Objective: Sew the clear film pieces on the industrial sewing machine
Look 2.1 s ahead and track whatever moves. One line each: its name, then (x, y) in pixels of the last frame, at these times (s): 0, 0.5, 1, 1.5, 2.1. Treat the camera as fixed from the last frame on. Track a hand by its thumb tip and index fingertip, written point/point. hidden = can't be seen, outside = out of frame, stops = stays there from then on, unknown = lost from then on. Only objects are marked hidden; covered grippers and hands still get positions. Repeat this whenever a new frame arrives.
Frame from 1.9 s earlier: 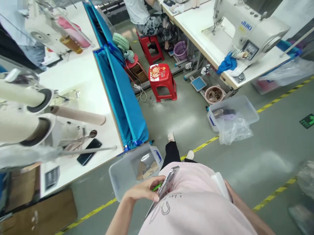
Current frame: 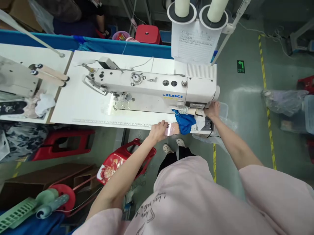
smartphone: (172, 129) (180, 120) (176, 120) stops
green thread snips: hidden hidden (164, 107) (163, 109) (154, 111)
white power bank with cable: (217, 130) (209, 110) stops
left hand: (169, 133)/(168, 125) (177, 124)/(178, 116) (167, 108)/(164, 105) (166, 109)/(162, 106) (134, 166)/(133, 165)
right hand: (204, 108)/(211, 102) (212, 103)/(217, 99) (186, 135)/(182, 132) (176, 143)/(173, 145) (138, 140)/(130, 137)

